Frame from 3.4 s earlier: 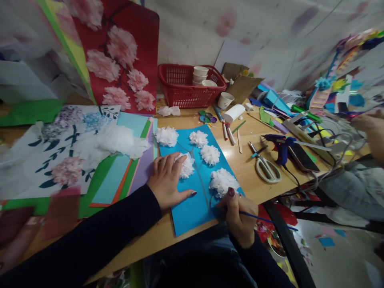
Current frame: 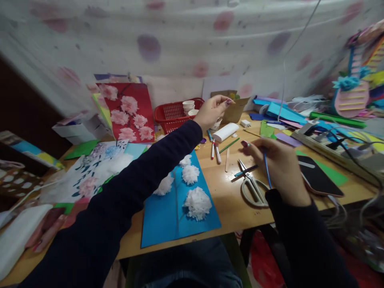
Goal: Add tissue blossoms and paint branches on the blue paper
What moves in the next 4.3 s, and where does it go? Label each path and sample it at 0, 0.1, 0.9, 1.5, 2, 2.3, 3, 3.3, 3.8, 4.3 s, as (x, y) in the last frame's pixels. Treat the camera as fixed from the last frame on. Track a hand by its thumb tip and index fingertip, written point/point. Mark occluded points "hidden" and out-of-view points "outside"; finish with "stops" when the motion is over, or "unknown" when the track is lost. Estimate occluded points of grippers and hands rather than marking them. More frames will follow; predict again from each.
thin blue paintbrush: (266, 166) (233, 168) (207, 178) (210, 185) (231, 177) (214, 188) (216, 178) (215, 170) hidden hidden
left hand: (231, 109)/(233, 110) (230, 131)/(235, 118) (161, 202)/(158, 183) (161, 201)/(155, 173) stops
right hand: (239, 147)/(240, 152) (222, 158)/(224, 164) (205, 170)/(204, 174) (202, 173)/(204, 178) (214, 162)/(215, 166) (203, 175)/(204, 179) (209, 167)/(207, 169) (205, 159)/(201, 163) unknown

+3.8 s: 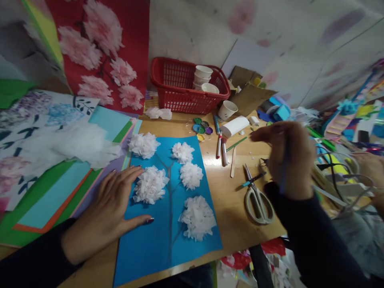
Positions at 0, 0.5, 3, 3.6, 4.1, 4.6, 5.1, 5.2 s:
thin blue paintbrush: hidden hidden hidden hidden (250, 191) (235, 182) (234, 184) (234, 178)
left hand: (149, 212)/(143, 171) (149, 213)/(142, 172) (148, 213)/(143, 172) (123, 186)/(134, 178) (118, 177)/(123, 174) (110, 184)/(121, 169) (117, 188)/(128, 166) (118, 188)/(132, 172)

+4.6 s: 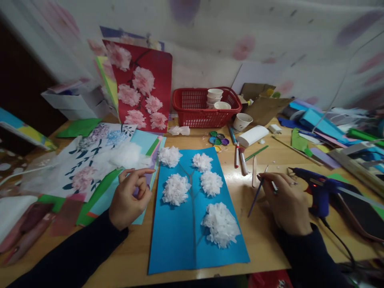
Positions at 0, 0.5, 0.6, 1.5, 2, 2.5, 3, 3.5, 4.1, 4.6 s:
thin blue paintbrush: (257, 192) (257, 194) (256, 187) (257, 177) stops
black brush pen with teal end: (275, 194) (275, 194) (275, 194) (275, 194) (275, 194) (275, 194) (309, 210) (275, 260) (214, 149) (201, 150)
green pen cap: hidden hidden hidden hidden hidden hidden (266, 197) (195, 170) (155, 155) (155, 157)
left hand: (147, 186)/(154, 174) (150, 190)/(159, 173) (151, 191)/(161, 177) (153, 192)/(165, 188) (155, 191)/(164, 189) (162, 196)/(155, 199) (171, 201)/(173, 190) (210, 268)/(199, 264) (160, 161)/(160, 156) (167, 177)/(160, 157)
right hand: (264, 179)/(259, 177) (263, 182)/(254, 175) (262, 184)/(253, 176) (274, 141)/(270, 143) (269, 143)/(273, 147) (300, 172)/(294, 169) (311, 221)/(298, 210) (216, 265)/(211, 258) (189, 142)/(194, 161) (179, 146)/(183, 159)

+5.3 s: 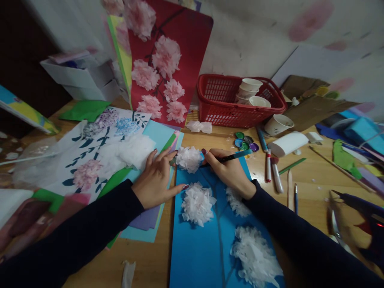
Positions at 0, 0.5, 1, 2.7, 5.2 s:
black brush pen with teal end: (227, 158) (227, 159) (227, 157) (227, 186) outside
green pen cap: (172, 161) (173, 162) (173, 161) (161, 179) (100, 260)
small white tissue scrap: (128, 274) (128, 274) (128, 274) hidden (125, 284)
left hand: (185, 184)/(179, 158) (185, 184)/(178, 161) (185, 184)/(178, 161) (173, 185)/(164, 188) outside
right hand: (203, 151)/(204, 166) (204, 154)/(207, 169) (205, 153)/(208, 170) (221, 188)/(216, 182) outside

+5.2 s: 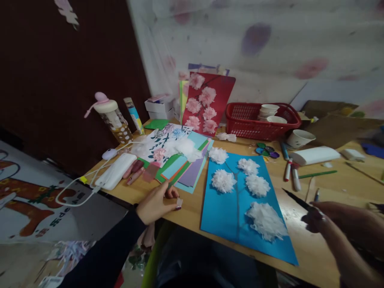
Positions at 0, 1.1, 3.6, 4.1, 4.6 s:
black brush pen with teal end: (309, 208) (263, 219) hidden hidden (265, 159)
green pen cap: (170, 186) (205, 177) (155, 153) (155, 151) (171, 133)
small white tissue scrap: (179, 203) (229, 192) (174, 163) hidden hidden
left hand: (178, 204)/(170, 197) (229, 187)/(207, 191) (175, 162)/(162, 161) (174, 160)/(161, 157) (180, 150)/(174, 143)
right hand: (309, 212)/(312, 208) (262, 211)/(253, 210) unknown

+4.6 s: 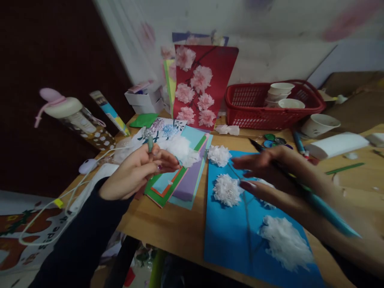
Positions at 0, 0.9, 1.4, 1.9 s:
black brush pen with teal end: (303, 190) (192, 157) (189, 152) (184, 146)
green pen cap: (150, 145) (160, 144) (120, 142) (80, 139)
left hand: (166, 168)/(157, 160) (170, 157)/(167, 157) unknown
right hand: (243, 184)/(256, 172) (158, 183)/(168, 170) (175, 163)/(176, 162) (169, 163)/(167, 153)

